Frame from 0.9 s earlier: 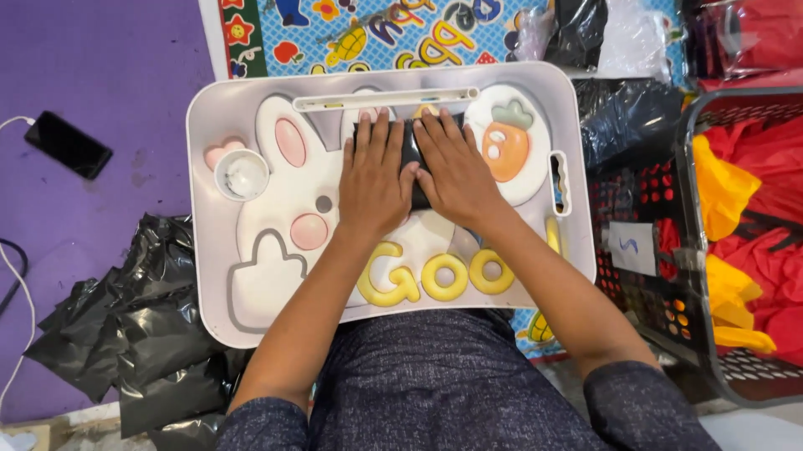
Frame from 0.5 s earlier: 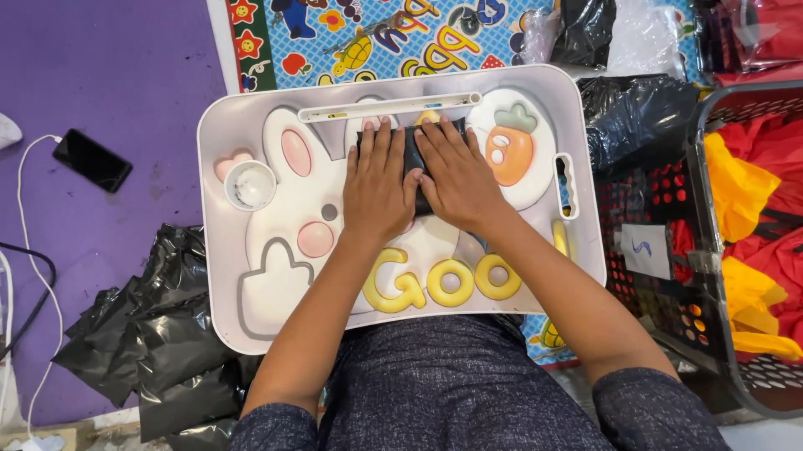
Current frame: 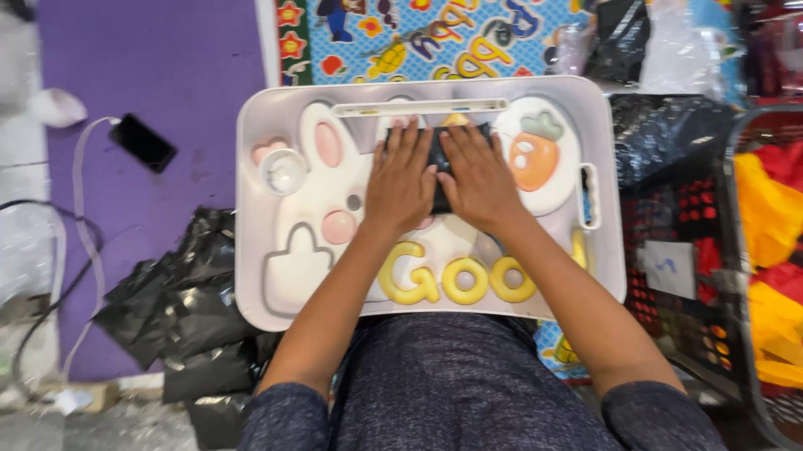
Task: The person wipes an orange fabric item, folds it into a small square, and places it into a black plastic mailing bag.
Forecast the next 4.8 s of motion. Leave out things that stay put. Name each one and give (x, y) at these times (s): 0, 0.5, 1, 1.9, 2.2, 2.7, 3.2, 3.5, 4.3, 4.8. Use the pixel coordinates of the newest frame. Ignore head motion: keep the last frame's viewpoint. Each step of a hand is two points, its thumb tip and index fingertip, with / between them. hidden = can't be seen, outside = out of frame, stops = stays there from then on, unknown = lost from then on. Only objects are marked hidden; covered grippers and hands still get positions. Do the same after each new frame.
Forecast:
black plastic mailing bag: (438, 165) (446, 160) (374, 195) hidden hidden hidden hidden hidden hidden hidden
orange fabric cover with black trim: (769, 210) (769, 210) (769, 210) (769, 210) (769, 210) (769, 210) outside outside outside outside
left hand: (432, 168)/(428, 127) (418, 170)/(375, 159) (341, 221)/(332, 204) unknown
right hand: (439, 175)/(444, 133) (452, 179)/(453, 132) (457, 216)/(469, 154) (469, 232)/(479, 191) (499, 218)/(506, 184) outside outside outside outside outside

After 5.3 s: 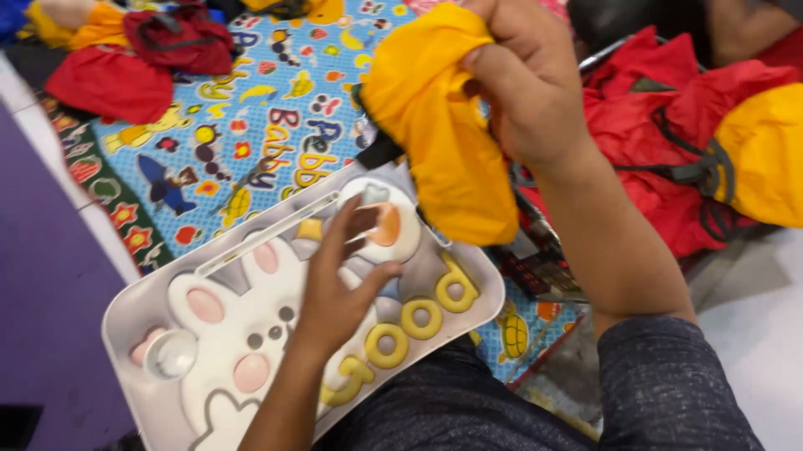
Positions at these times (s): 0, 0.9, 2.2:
orange fabric cover with black trim: (439, 119) (209, 221) (243, 289)
left hand: (392, 268)/(358, 203) (246, 246)/(188, 241) (110, 419)/(57, 392)
right hand: (470, 59)/(445, 38) (350, 264)/(349, 257) (429, 234)/(420, 220)

